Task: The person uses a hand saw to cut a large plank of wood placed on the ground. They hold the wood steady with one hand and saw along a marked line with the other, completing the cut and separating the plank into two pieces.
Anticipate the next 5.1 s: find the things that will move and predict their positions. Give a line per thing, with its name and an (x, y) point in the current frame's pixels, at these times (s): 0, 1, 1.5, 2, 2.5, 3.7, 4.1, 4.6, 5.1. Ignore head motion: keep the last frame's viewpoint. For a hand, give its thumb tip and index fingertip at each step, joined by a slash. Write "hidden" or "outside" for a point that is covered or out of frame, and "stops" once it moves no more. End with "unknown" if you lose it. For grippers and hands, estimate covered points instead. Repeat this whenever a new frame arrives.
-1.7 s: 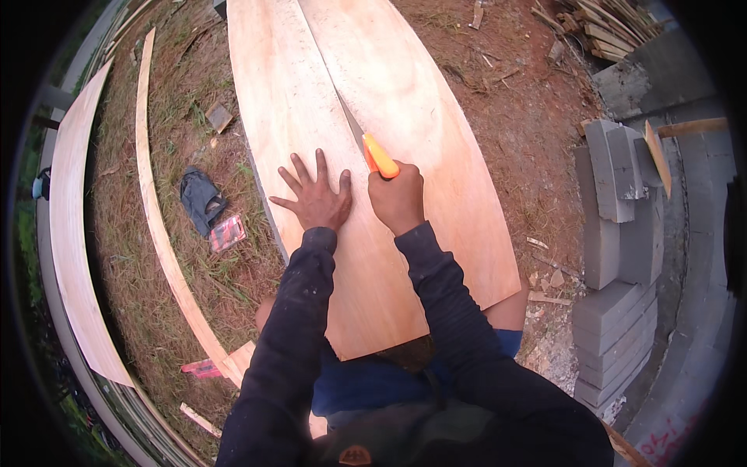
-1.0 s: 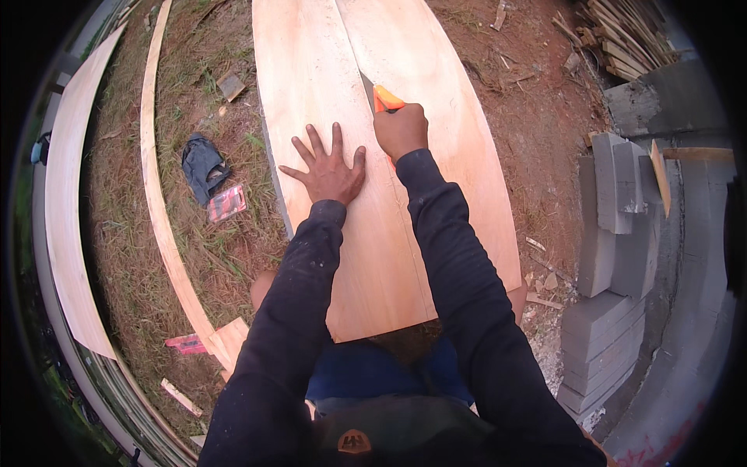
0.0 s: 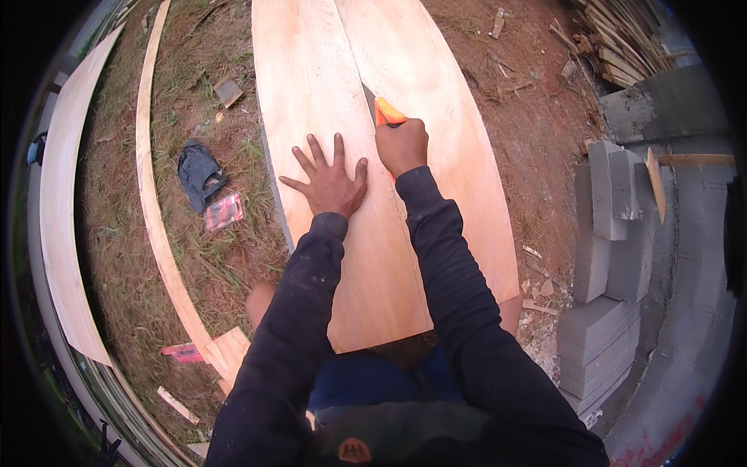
hand saw with orange handle: (382, 109) (398, 182) (418, 222) (427, 257) (431, 280) (396, 146) (416, 231) (433, 275) (431, 306)
right hand: (388, 144)/(389, 152) (412, 222)/(409, 218) (428, 259)/(425, 250) (436, 295)/(433, 284) (438, 319)/(436, 304) (420, 249)/(415, 247) (429, 264)/(426, 261) (441, 310)/(436, 297) (440, 344)/(438, 329)

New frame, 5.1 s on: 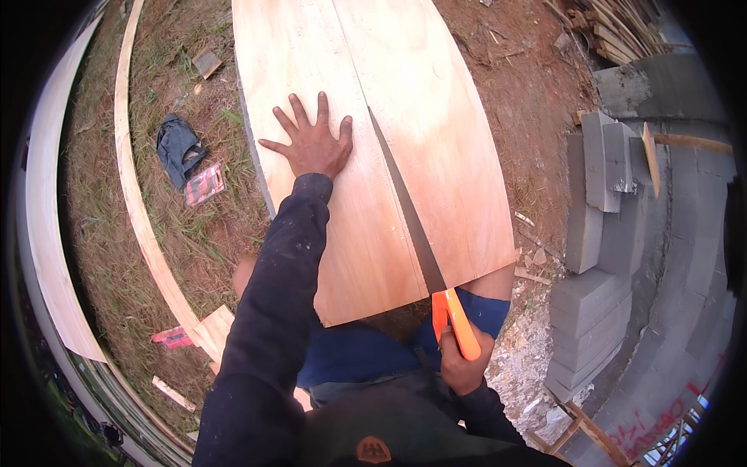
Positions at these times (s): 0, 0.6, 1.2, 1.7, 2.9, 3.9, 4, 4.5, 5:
hand saw with orange handle: (430, 269) (426, 223) (391, 139) (409, 192) (390, 116) (396, 125) (390, 144) (393, 132) (393, 140)
right hand: (440, 310)/(438, 293) (430, 251)/(424, 245) (405, 180)/(406, 183) (423, 235)/(421, 233) (394, 164)/(399, 173) (397, 169)/(401, 174) (393, 182)/(397, 189) (392, 170)/(395, 176) (393, 180)/(398, 189)

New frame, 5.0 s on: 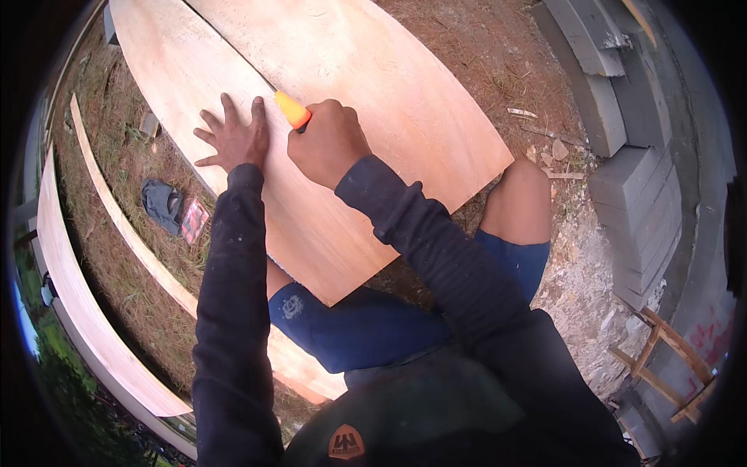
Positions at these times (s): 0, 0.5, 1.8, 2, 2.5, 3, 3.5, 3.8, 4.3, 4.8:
hand saw with orange handle: (287, 104) (291, 108) (407, 250) (314, 122) (331, 150) (340, 171) (365, 193) (372, 213) (351, 195) (327, 178)
right hand: (309, 141)/(322, 147) (312, 152)/(323, 153) (414, 266)/(408, 251) (340, 153)/(348, 156) (349, 186)/(352, 182) (365, 208)/(366, 200) (379, 220)/(380, 212) (396, 248)/(391, 229) (382, 236)/(376, 215) (358, 225)/(357, 203)

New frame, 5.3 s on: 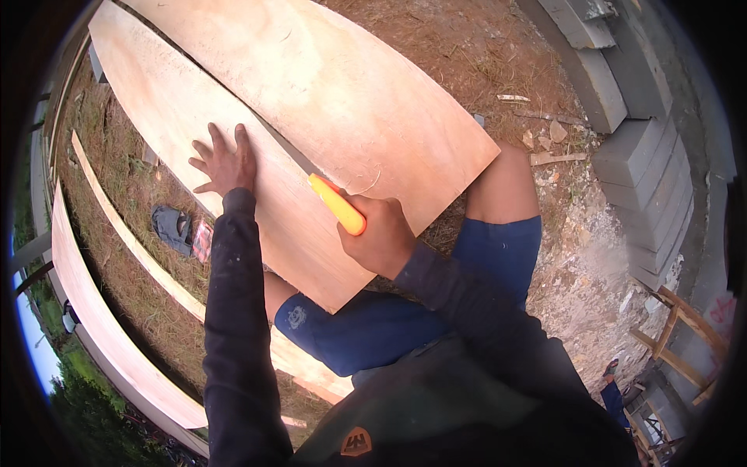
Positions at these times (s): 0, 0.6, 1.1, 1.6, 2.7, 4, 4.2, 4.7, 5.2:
hand saw with orange handle: (316, 183) (398, 255) (402, 247) (382, 222) (437, 278) (333, 178) (329, 180) (330, 179) (445, 291)
left hand: (244, 127)/(210, 125) (247, 127)/(213, 125) (249, 124)/(215, 121) (251, 126)/(216, 123) (251, 122)/(217, 119) (240, 132)/(235, 138) (242, 147)/(230, 142) (274, 167)/(248, 158) (291, 165)/(253, 157)
right hand: (349, 224)/(348, 209) (419, 285)/(416, 278) (423, 281)/(420, 273) (410, 259)/(408, 252) (459, 313)/(454, 302) (351, 210)/(355, 206) (346, 210)/(349, 204) (345, 212)/(348, 203) (467, 328)/(466, 318)

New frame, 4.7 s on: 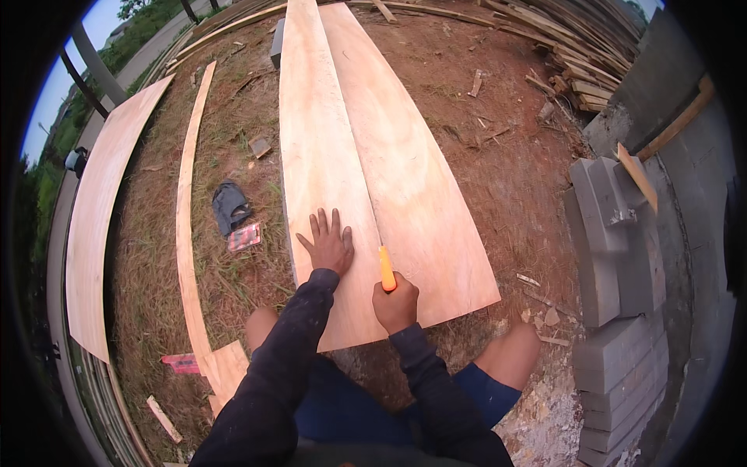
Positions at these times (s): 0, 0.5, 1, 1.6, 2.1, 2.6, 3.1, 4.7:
hand saw with orange handle: (384, 257) (423, 361) (419, 366) (422, 362) (420, 370) (422, 374) (419, 378) (429, 384)
right hand: (380, 283)/(384, 280) (428, 393)/(430, 387) (420, 397)/(421, 382) (426, 387)/(424, 381) (424, 394)/(421, 387) (426, 401)/(424, 396) (428, 406)/(426, 399) (440, 417)/(437, 409)

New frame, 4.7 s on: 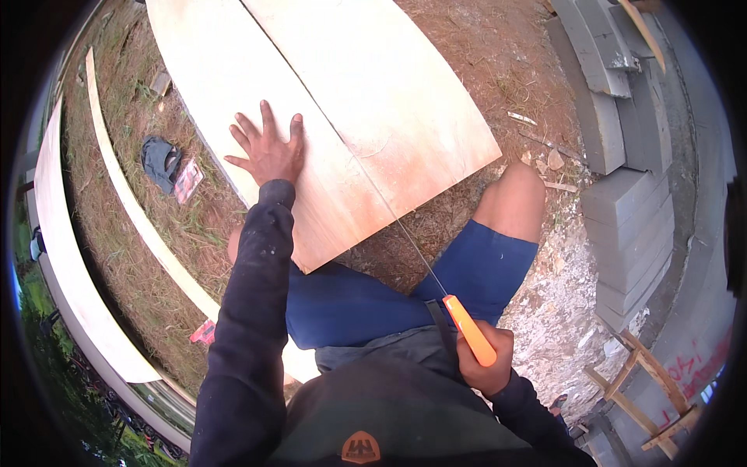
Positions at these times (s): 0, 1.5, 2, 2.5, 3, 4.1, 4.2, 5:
hand saw with orange handle: (441, 287) (436, 273) (430, 272) (416, 262) (416, 254) (435, 279) (430, 277) (394, 204)
right hand: (462, 328)/(457, 319) (455, 324)/(453, 313) (451, 316)/(447, 305) (437, 304)/(434, 292) (433, 295)/(431, 286) (449, 313)/(445, 303) (452, 322)/(446, 309) (411, 244)/(413, 246)

